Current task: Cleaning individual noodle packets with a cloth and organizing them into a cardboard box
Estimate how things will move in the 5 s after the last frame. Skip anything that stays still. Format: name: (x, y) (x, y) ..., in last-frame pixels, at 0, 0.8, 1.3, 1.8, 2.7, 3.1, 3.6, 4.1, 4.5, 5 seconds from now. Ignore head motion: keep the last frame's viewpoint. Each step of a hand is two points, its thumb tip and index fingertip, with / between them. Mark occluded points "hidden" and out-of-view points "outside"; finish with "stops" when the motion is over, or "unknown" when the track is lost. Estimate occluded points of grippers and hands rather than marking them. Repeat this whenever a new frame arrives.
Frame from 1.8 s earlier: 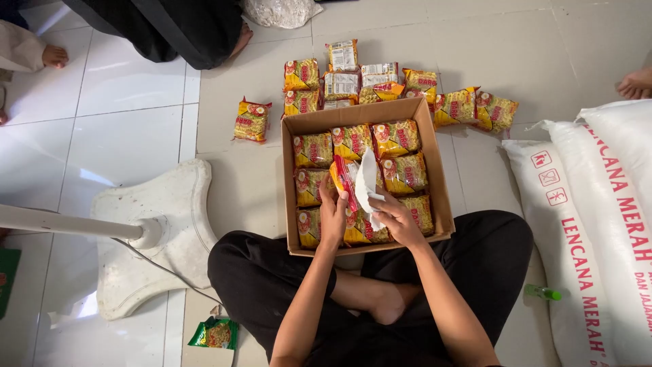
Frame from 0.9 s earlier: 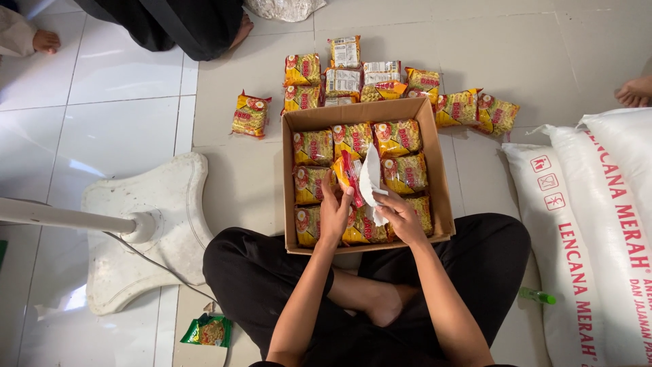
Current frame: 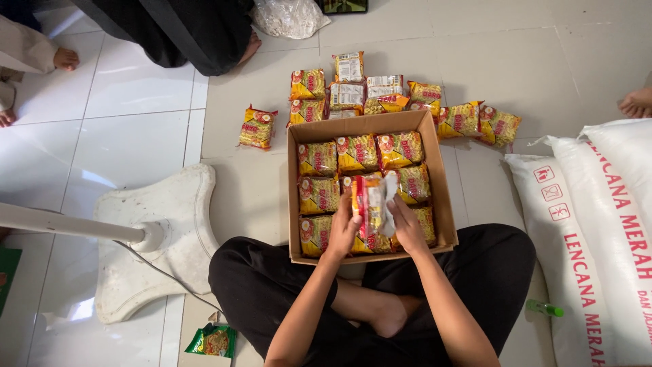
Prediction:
yellow and red noodle packet: (368, 205) (356, 198) (375, 217) (354, 203) (363, 203) (358, 202) (370, 213) (360, 209) (361, 207) (377, 219)
white cloth: (389, 202) (376, 202) (392, 221) (380, 220) (380, 213) (375, 218) (386, 196) (381, 219) (380, 212) (392, 203)
left hand: (362, 216)/(356, 189) (354, 205)/(337, 182) (377, 233)/(362, 189) (356, 211)/(334, 186) (371, 216)/(346, 185) (366, 211)/(336, 184) (376, 226)/(357, 189) (354, 218)/(345, 187) (363, 215)/(346, 190) (374, 226)/(366, 194)
right hand: (385, 204)/(384, 188) (380, 219)/(371, 194) (386, 213)/(381, 195) (387, 216)/(378, 202) (384, 214)/(381, 195) (380, 220)/(374, 198) (390, 211)/(388, 188) (377, 217)/(379, 192) (386, 220)/(381, 192) (389, 205)/(387, 187)

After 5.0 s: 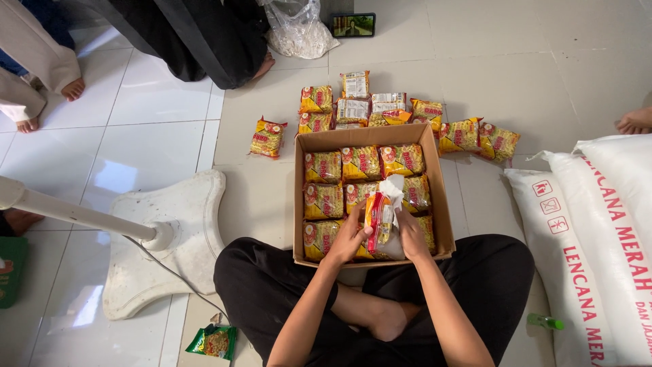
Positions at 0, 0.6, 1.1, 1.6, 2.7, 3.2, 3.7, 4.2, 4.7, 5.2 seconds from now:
yellow and red noodle packet: (379, 221) (371, 211) (361, 206) (387, 225) (385, 209) (392, 208) (378, 213) (365, 207) (369, 215) (371, 218)
white cloth: (393, 206) (386, 212) (376, 219) (397, 203) (387, 240) (386, 242) (383, 244) (390, 206) (385, 202) (385, 201)
left hand: (375, 226)/(368, 198) (377, 219)/(360, 198) (365, 211)/(353, 196) (385, 238)/(377, 206) (368, 213)/(348, 190) (343, 202)/(341, 193) (360, 208)/(354, 204) (372, 220)/(354, 203) (374, 230)/(361, 207) (375, 231)/(364, 207)
right hand: (390, 207)/(389, 192) (386, 214)/(381, 194) (368, 221)/(374, 195) (403, 208)/(400, 177) (407, 199)/(392, 196) (410, 206)/(407, 209) (394, 207)/(398, 199) (399, 233)/(388, 200) (380, 215)/(377, 193) (380, 221)/(367, 204)

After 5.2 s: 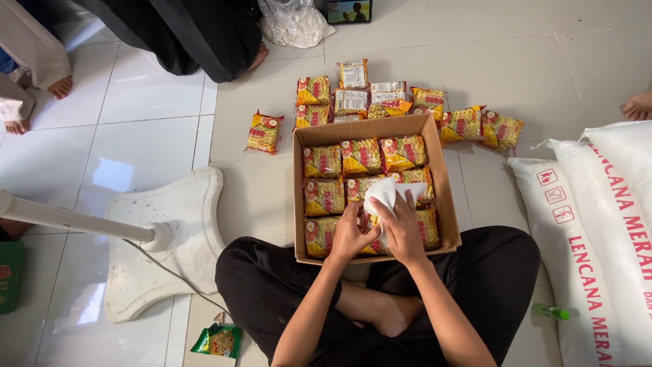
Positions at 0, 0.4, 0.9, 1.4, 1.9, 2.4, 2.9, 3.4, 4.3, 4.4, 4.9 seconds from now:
yellow and red noodle packet: (373, 214) (362, 191) (361, 208) (389, 205) (369, 201) (382, 214) (368, 197) (348, 191) (355, 190) (354, 189) (361, 209)
white cloth: (388, 198) (385, 193) (381, 200) (400, 226) (390, 228) (401, 220) (386, 229) (391, 224) (401, 188) (407, 188) (383, 183)
left hand: (378, 227)/(365, 203) (365, 209)/(352, 200) (366, 212)/(351, 203) (377, 211)/(360, 193) (368, 211)/(351, 204) (380, 221)/(367, 207) (365, 208)/(349, 200) (346, 200)/(333, 196) (358, 204)/(329, 192) (355, 204)/(327, 191) (375, 214)/(358, 196)
right hand: (382, 218)/(370, 201) (383, 219)/(371, 199) (370, 234)/(363, 200) (394, 214)/(407, 186) (382, 209)/(380, 211) (405, 193)/(402, 197) (369, 212)/(374, 215) (389, 205)/(392, 217) (395, 202)/(400, 176) (421, 195)/(428, 170) (365, 211)/(357, 183)

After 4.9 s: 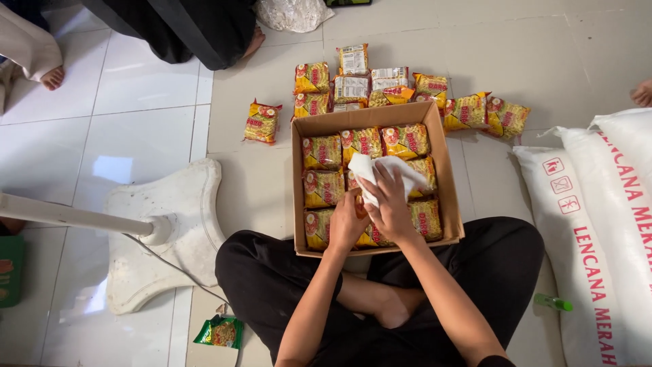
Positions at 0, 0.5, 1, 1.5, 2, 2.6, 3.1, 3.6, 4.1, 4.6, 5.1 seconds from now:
yellow and red noodle packet: (362, 202) (371, 202) (374, 192) (369, 194) (360, 197) (366, 191) (359, 187) (354, 189) (349, 192) (347, 197) (342, 193)
white cloth: (385, 176) (386, 190) (425, 184) (396, 192) (389, 179) (400, 185) (424, 179) (379, 177) (378, 189) (376, 197) (377, 202)
left hand: (376, 208)/(359, 188) (381, 217)/(366, 192) (373, 208)/(357, 185) (378, 211)/(362, 187) (373, 207)/(354, 186) (366, 203)/(346, 186) (360, 199)/(337, 185) (359, 199)/(337, 187) (349, 198)/(339, 195) (338, 187)/(353, 182) (343, 190)/(327, 192)
right hand: (366, 206)/(358, 177) (393, 181)/(389, 187) (453, 173)/(446, 168) (399, 185)/(395, 174) (374, 200)/(368, 175) (412, 185)/(401, 168) (445, 186)/(451, 159) (370, 203)/(366, 175) (355, 230)/(353, 188) (359, 223)/(361, 190) (360, 221)/(362, 190)

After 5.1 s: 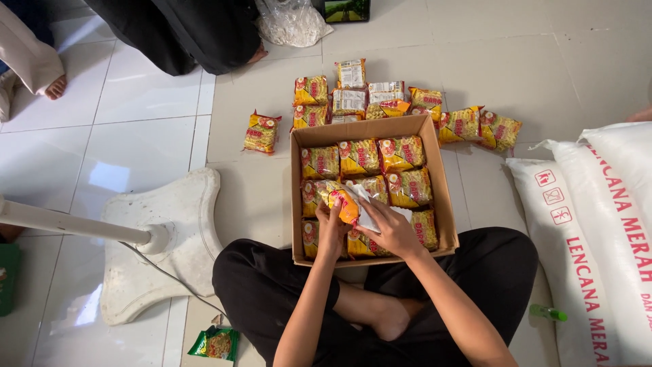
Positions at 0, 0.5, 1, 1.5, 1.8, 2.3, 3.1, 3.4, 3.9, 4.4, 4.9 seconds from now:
yellow and red noodle packet: (339, 202) (357, 209) (358, 213) (353, 211) (355, 212) (355, 211) (332, 203) (345, 211) (355, 211) (356, 213) (358, 218)
white cloth: (374, 211) (383, 208) (376, 207) (385, 221) (385, 221) (385, 221) (379, 195) (360, 185) (354, 224) (363, 225) (370, 215)
left hand: (340, 199)/(325, 201) (357, 210)/(340, 202) (355, 210)/(343, 205) (350, 210)/(335, 203) (347, 211)/(343, 205) (348, 211)/(343, 205) (326, 201)/(317, 207) (342, 200)/(339, 195) (344, 211)/(354, 212) (348, 218)/(345, 207) (349, 216)/(340, 207)
right hand: (357, 229)/(358, 199) (369, 244)/(360, 192) (392, 209)/(370, 183) (623, 235)/(612, 231) (610, 225)/(589, 214) (568, 197)/(529, 185) (391, 185)/(391, 183) (359, 209)/(351, 215) (365, 193)/(362, 170) (366, 196)/(361, 194) (373, 191)/(391, 170)

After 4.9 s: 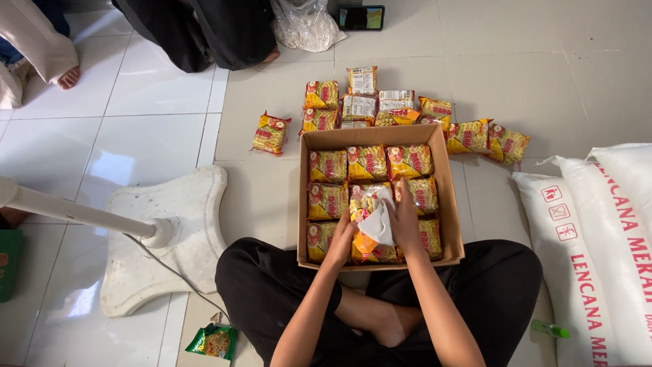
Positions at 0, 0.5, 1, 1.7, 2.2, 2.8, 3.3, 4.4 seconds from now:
yellow and red noodle packet: (366, 222) (346, 212) (351, 214) (356, 220) (346, 218) (335, 207) (331, 184) (362, 163)
white cloth: (379, 220) (355, 240) (366, 231) (367, 237) (368, 238) (370, 225) (372, 222) (431, 234)
left hand: (357, 219)/(347, 210) (344, 205)/(331, 209) (346, 205)/(362, 209) (354, 204)/(366, 208) (341, 208)/(350, 205) (327, 203)/(320, 205) (341, 181)/(305, 164) (361, 188)/(361, 142)
right hand: (384, 196)/(402, 176) (359, 225)/(355, 195) (370, 211)/(374, 196) (369, 218)/(352, 199) (353, 244)/(347, 208) (374, 216)/(363, 200) (380, 211)/(371, 200) (446, 226)/(435, 214)

